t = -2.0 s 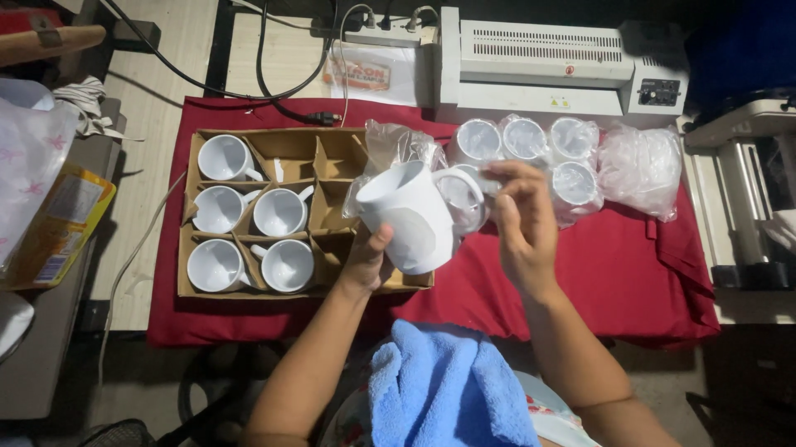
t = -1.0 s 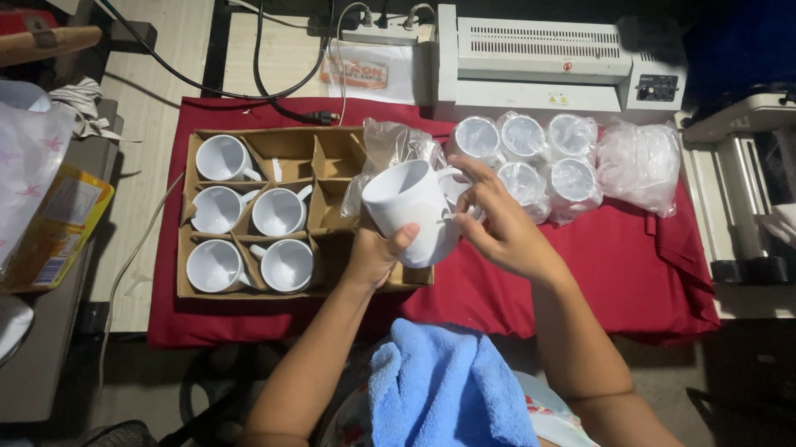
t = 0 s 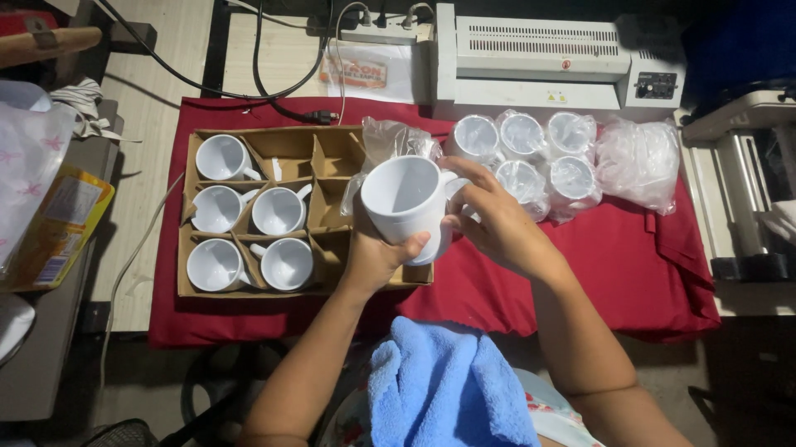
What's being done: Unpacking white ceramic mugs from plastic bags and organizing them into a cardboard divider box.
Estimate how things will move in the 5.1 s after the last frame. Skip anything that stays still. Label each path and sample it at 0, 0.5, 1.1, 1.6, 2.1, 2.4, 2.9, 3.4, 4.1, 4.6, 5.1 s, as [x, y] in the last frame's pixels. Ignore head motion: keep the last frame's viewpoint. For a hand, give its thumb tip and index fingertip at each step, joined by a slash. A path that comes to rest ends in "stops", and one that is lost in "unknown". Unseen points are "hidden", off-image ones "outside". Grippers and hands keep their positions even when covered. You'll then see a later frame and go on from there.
white ceramic mug: [408, 209] [401, 212] [381, 226] [394, 227] [435, 230] [474, 253] [482, 244] [424, 246] [454, 229] [538, 255] [540, 258]
clear plastic bag: [393, 142] [393, 142] [393, 142] [393, 142] [393, 142] [393, 142] [406, 165] [406, 167] [450, 179] [559, 223] [554, 249]
left hand: [426, 237]/[397, 185] [413, 252]/[392, 186] [353, 209]/[403, 192] [348, 240]/[392, 200] [433, 263]/[410, 190] [454, 296]/[466, 216] [433, 224]/[436, 188] [371, 203]/[391, 175] [404, 226]/[397, 218] [512, 275]/[511, 268] [501, 250]/[498, 248]
right hand: [443, 224]/[456, 213] [461, 220]/[479, 203] [440, 239]/[428, 218] [442, 268]/[439, 222] [524, 232]/[486, 208] [487, 246]/[485, 234] [516, 232]/[504, 216] [456, 230]/[438, 219] [490, 228]/[486, 202] [565, 256]/[570, 236] [551, 254]/[551, 247]

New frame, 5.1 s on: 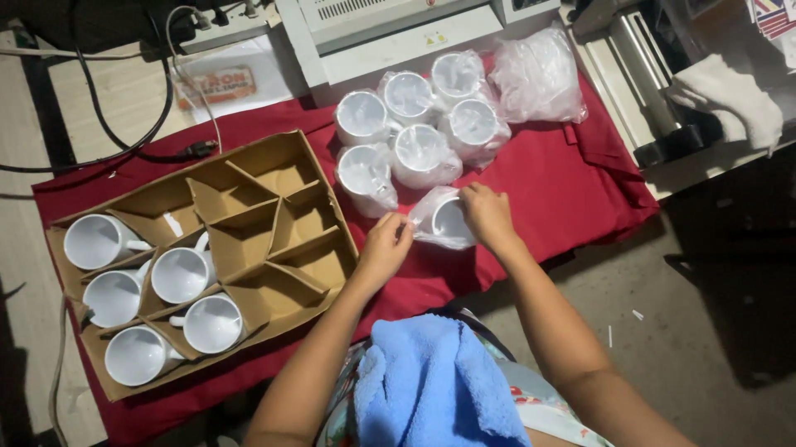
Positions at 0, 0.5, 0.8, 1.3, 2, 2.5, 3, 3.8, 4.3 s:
white ceramic mug: [446, 220] [450, 222] [445, 221] [437, 218] [433, 221] [484, 119] [461, 81] [469, 98] [469, 98]
clear plastic bag: [439, 217] [456, 221] [458, 212] [440, 211] [435, 218] [482, 125] [457, 87] [469, 103] [469, 103]
left hand: [411, 225]/[409, 223] [455, 237]/[446, 201] [448, 260]/[440, 212] [438, 222]/[438, 210] [441, 231]/[443, 226] [433, 222]/[437, 204] [391, 239]/[390, 225] [199, 269]/[195, 271] [201, 277]/[201, 279]
right hand: [465, 206]/[463, 199] [460, 191]/[461, 184] [485, 181]/[486, 176] [438, 250]/[440, 243] [443, 248]/[442, 248] [497, 147]/[496, 146] [463, 118]/[467, 108] [335, 271]/[328, 250] [339, 276]/[333, 256]

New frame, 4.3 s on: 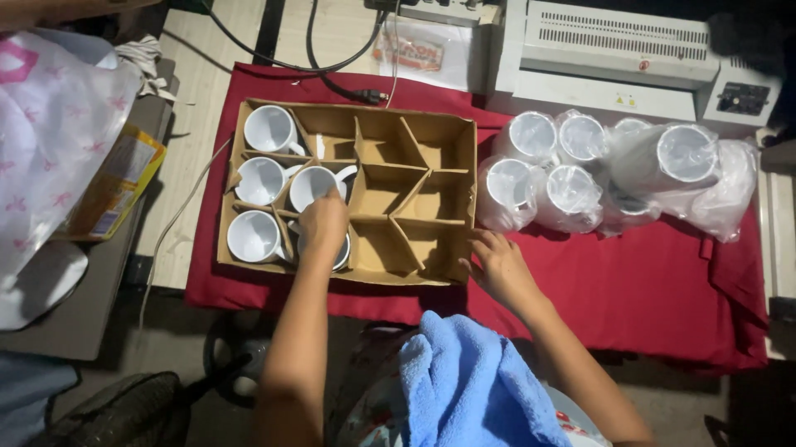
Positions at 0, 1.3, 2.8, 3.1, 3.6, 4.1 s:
white ceramic mug: [316, 189] [554, 270] [580, 283] stops
bundle of plastic bags: [721, 194] [721, 194] [693, 303] [693, 317] [679, 300] [761, 262]
clear plastic bag: hidden hidden hidden hidden [687, 252] [632, 217]
left hand: [337, 200]/[334, 201] [541, 303]/[556, 292] [728, 344]/[760, 330] [695, 319]/[705, 310] [666, 234]/[687, 236] [576, 201]/[596, 199]
right hand: [465, 262]/[468, 243] [560, 279]/[553, 263] [752, 346]/[793, 330] [713, 338]/[786, 327] [739, 334]/[758, 318] outside

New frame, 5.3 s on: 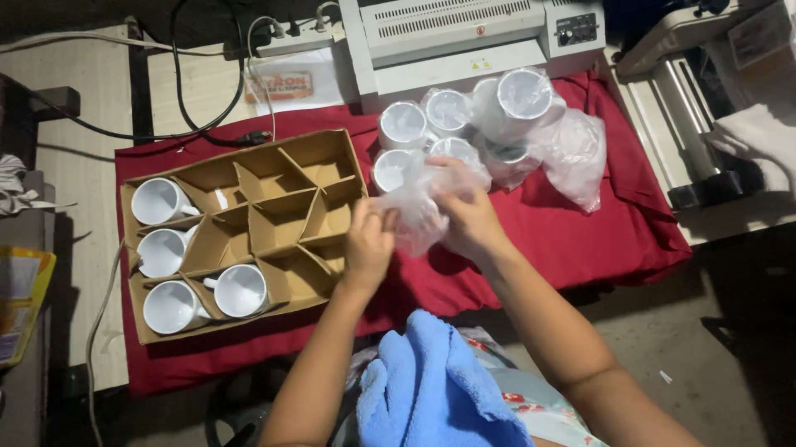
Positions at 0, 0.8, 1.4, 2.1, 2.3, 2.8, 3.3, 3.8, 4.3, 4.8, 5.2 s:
white ceramic mug: [469, 241] [469, 241] [469, 241] [497, 244] [464, 273] [431, 236] [436, 235] [474, 206] [465, 228] [454, 234] [448, 227]
clear plastic bag: [425, 201] [413, 183] [383, 208] [395, 210] [410, 212] [421, 173] [425, 167] [457, 173] [455, 201] [451, 229] [447, 220]
left hand: [395, 215]/[391, 208] [369, 208]/[366, 189] [360, 204]/[359, 189] [366, 198]/[369, 179] [388, 204]/[399, 180] [372, 240]/[403, 213] [409, 239]/[442, 217] [429, 249]/[434, 237] [427, 218]/[427, 208] [445, 229]/[438, 217] [454, 255]/[447, 204]
right hand: [433, 191]/[430, 166] [451, 194]/[457, 184] [497, 202]/[512, 207] [504, 232]/[491, 218] [457, 249]/[449, 236] [469, 226]/[453, 203] [465, 224]/[464, 222] [505, 217]/[507, 194] [487, 218]/[481, 200] [460, 218]/[462, 209] [458, 207]/[459, 197]

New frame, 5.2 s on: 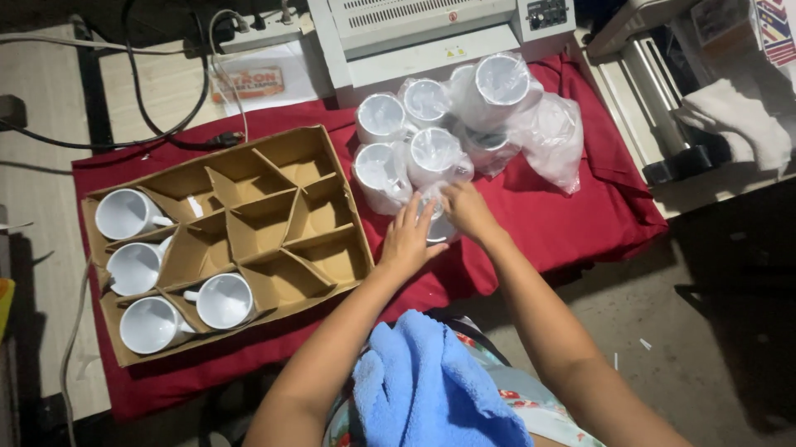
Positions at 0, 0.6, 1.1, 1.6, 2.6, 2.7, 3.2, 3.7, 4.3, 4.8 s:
white ceramic mug: [434, 220] [436, 221] [436, 215] [430, 216] [426, 220] [426, 220] [429, 218] [432, 214] [443, 218] [435, 114]
clear plastic bag: [433, 212] [439, 211] [445, 215] [444, 219] [432, 228] [429, 226] [432, 215] [432, 209] [442, 220] [431, 118]
left hand: [443, 247]/[431, 197] [446, 244]/[434, 193] [446, 240]/[432, 192] [428, 253]/[431, 244] [414, 256]/[402, 226] [427, 277]/[416, 224] [426, 218]/[428, 218] [434, 226]/[441, 207] [423, 225]/[429, 206] [395, 211]/[398, 198]
right hand: [443, 198]/[443, 188] [460, 218]/[467, 210] [470, 234]/[469, 224] [470, 258]/[463, 227] [454, 227]/[456, 218] [448, 221]/[445, 218] [444, 247]/[441, 239] [428, 245]/[424, 232] [450, 251]/[447, 245] [416, 142]/[431, 137]

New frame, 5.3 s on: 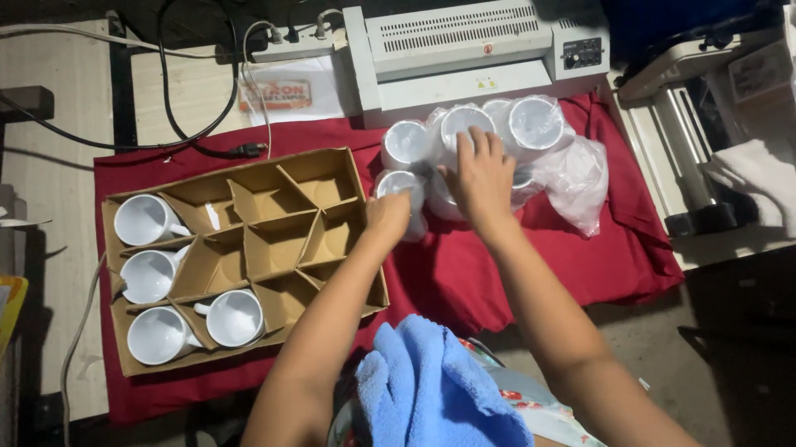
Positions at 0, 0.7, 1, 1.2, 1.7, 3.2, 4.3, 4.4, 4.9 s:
white ceramic mug: [234, 318] [234, 318] [234, 318] [230, 308] [234, 306] [332, 257] [335, 247] stops
left hand: [402, 202]/[403, 201] [357, 228]/[357, 218] [219, 283]/[218, 276] [208, 301]/[195, 295] [212, 292]/[211, 292] [232, 276]/[241, 258] [215, 299]/[223, 297] [225, 302]/[234, 300] [307, 285]/[234, 240]
right hand: [440, 170]/[458, 139] [412, 213]/[408, 204] [382, 216]/[389, 193] [348, 238]/[346, 218] [329, 268]/[323, 244] [362, 220]/[360, 226] [385, 201]/[392, 221] [388, 202]/[395, 222] [399, 196]/[385, 214]

